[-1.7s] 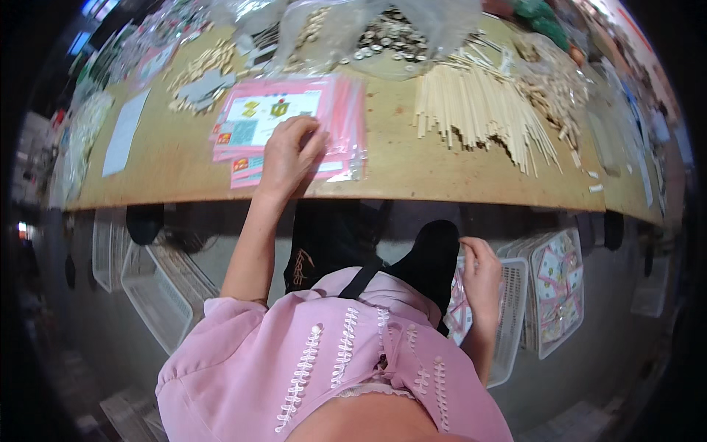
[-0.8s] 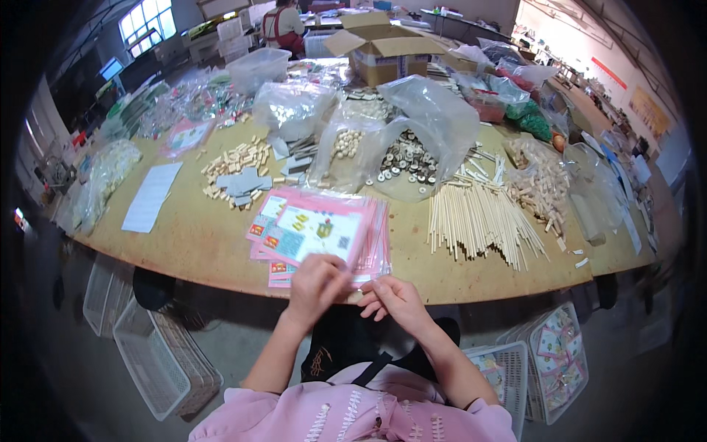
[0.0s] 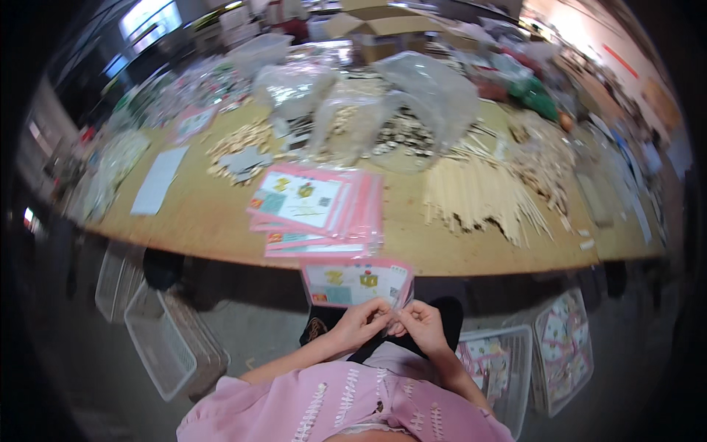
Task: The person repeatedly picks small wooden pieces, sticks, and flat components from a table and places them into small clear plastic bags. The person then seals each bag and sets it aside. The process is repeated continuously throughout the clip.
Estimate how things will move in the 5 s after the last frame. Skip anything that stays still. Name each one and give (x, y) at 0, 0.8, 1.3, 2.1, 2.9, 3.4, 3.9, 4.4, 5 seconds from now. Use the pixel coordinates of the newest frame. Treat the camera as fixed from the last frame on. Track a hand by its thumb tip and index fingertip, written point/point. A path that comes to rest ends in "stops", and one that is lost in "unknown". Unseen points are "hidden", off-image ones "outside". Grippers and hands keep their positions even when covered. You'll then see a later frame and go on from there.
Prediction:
pink printed zip bag: (357, 284) (417, 324) (407, 322) (412, 305) (409, 306) (407, 307) (376, 286) (405, 301) (400, 304)
handful of small wooden blocks: hidden hidden hidden (229, 196) (218, 207) (222, 207) (338, 261) hidden hidden
left hand: (389, 316)/(387, 317) (407, 308)/(403, 306) (351, 273)/(356, 273) (240, 203)/(235, 184) (222, 206)/(217, 201) (225, 213)/(218, 206) (340, 273)/(348, 248) (270, 178)/(273, 169) (267, 161)/(256, 154)
right hand: (396, 311)/(397, 319) (428, 342)/(434, 333) (427, 327)/(425, 324) (434, 314)/(434, 311) unknown

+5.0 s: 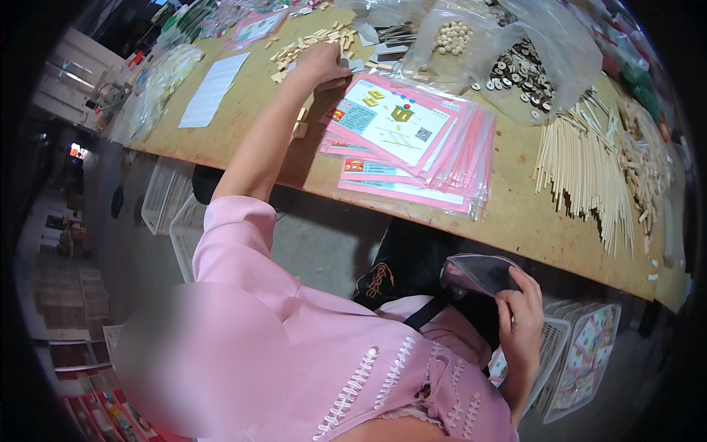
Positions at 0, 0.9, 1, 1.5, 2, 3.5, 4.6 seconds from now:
pink printed zip bag: (479, 274) (476, 271) (476, 272) (477, 266) (475, 253) (501, 265) (513, 266)
flat gray rectangular piece: hidden (352, 64) (363, 74) (403, 97) (492, 258) hidden hidden
flat gray rectangular piece: hidden hidden (350, 95) (385, 129) (396, 136) stops
left hand: (346, 71)/(332, 63) (345, 70)/(353, 52) (354, 82)/(364, 61) (397, 114)/(406, 80) (471, 273)/(495, 251) (438, 70)/(433, 65) (512, 96)/(502, 84)
right hand: (501, 301)/(502, 298) (498, 297)/(500, 293) (497, 297)/(500, 294) (496, 292)/(501, 289) (494, 279)/(501, 275) (512, 292)/(517, 289) (521, 295)/(525, 289)

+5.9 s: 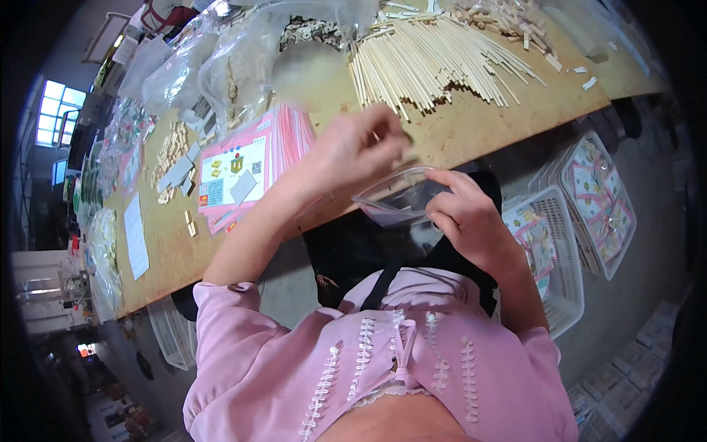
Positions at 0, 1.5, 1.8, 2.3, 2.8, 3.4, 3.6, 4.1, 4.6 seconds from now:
pink printed zip bag: (398, 199) (415, 219) (422, 221) (449, 198) (457, 198) (477, 189) (490, 178) (499, 169) (508, 179)
bunch of thin wooden sticks: hidden (402, 225) (426, 214) (454, 201) hidden hidden hidden hidden hidden
flat wooden strip with holes: hidden hidden hidden hidden hidden outside (436, 8) hidden hidden
left hand: (396, 142)/(388, 132) (411, 226)/(400, 194) (375, 204)/(364, 184) (392, 35)/(398, 26) (393, 21)/(394, 15) outside (433, 6)/(432, 5) (523, 123)/(523, 112) (535, 58)/(549, 55)
right hand: (435, 214)/(435, 211) (450, 242)/(448, 236) (458, 243)/(459, 239) (475, 223)/(474, 218) (483, 220)/(483, 215) (499, 213)/(501, 206) (509, 205)/(510, 198) (513, 205)/(517, 199) (518, 211)/(523, 206)

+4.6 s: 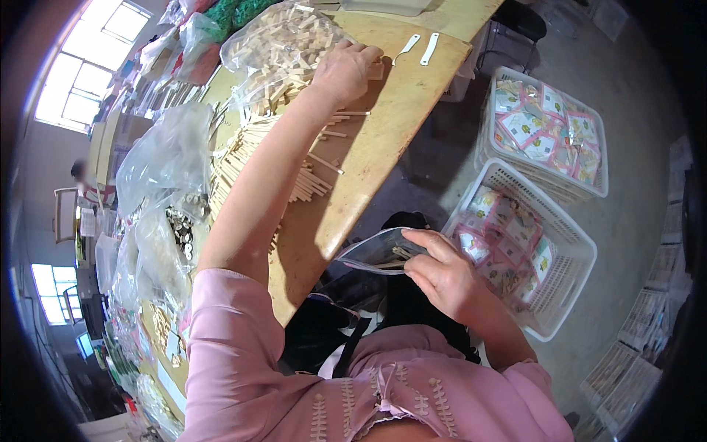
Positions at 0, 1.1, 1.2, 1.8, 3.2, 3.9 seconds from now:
pink printed zip bag: (381, 252) (390, 239) (391, 238) (345, 310) (476, 218) hidden
pink printed zip bag: (200, 337) (200, 337) (200, 337) (200, 337) (200, 337) (191, 351)
thick wooden blocks: (374, 70) (401, 152) (400, 170) hidden hidden hidden
left hand: (364, 71)/(377, 53) (380, 159)/(384, 130) (381, 184)/(390, 153) (309, 315)/(307, 305) (230, 340)/(217, 341) (197, 353)/(200, 356)
right hand: (410, 274)/(412, 268) (420, 264)/(422, 258) (420, 263)/(422, 257) (368, 308)/(359, 306) (520, 200)/(518, 194) (368, 290)/(372, 291)

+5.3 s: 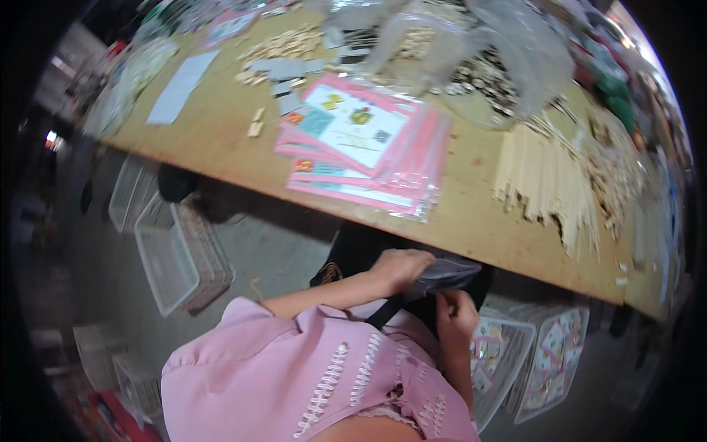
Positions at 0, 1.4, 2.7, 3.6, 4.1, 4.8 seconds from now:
pink printed zip bag: (444, 274) (439, 281) (433, 262) (436, 279) stops
few small wooden blocks: (256, 124) (236, 103) hidden hidden hidden hidden
flat gray rectangular piece: hidden hidden hidden (289, 68) (308, 75) hidden
left hand: (427, 265)/(430, 260) (228, 71)/(243, 71) (440, 265)/(453, 248) (293, 79)/(294, 58) (288, 77)/(312, 62) (378, 109)/(383, 103)
right hand: (439, 295)/(444, 293) (462, 294)/(463, 288) (443, 286)/(448, 284) (458, 300)/(461, 295) (459, 295)/(461, 290) (457, 305)/(457, 289)

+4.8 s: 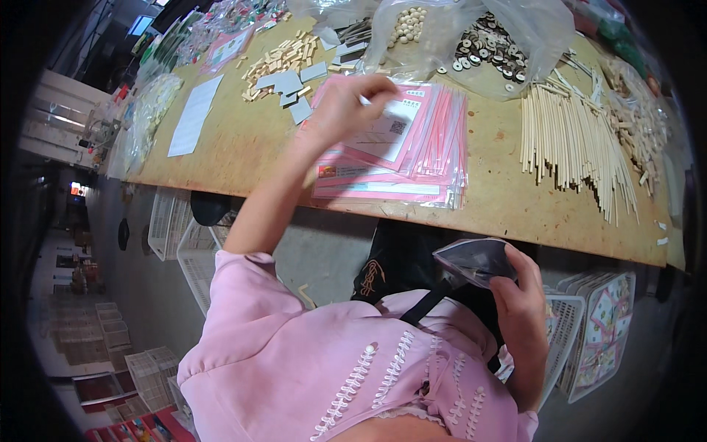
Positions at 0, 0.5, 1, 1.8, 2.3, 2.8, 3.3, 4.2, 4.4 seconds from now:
pink printed zip bag: (475, 261) (474, 260) (471, 258) (488, 257) (494, 271) (485, 267) (483, 269) (492, 272) (491, 273)
left hand: (390, 100)/(393, 93) (323, 72)/(333, 67) (391, 61)/(400, 55) (379, 61)/(378, 55) (415, 87)/(417, 74) (459, 201)/(470, 193) (472, 120)/(481, 113) (469, 82)/(466, 73) (470, 79)/(466, 70)
right hand: (500, 289)/(498, 271) (497, 285)/(499, 278) (494, 283)/(496, 275) (506, 285)/(510, 280) (510, 302)/(513, 295) (503, 298)/(507, 290) (499, 292)/(501, 287) (504, 298)/(508, 293) (504, 299)/(507, 294)

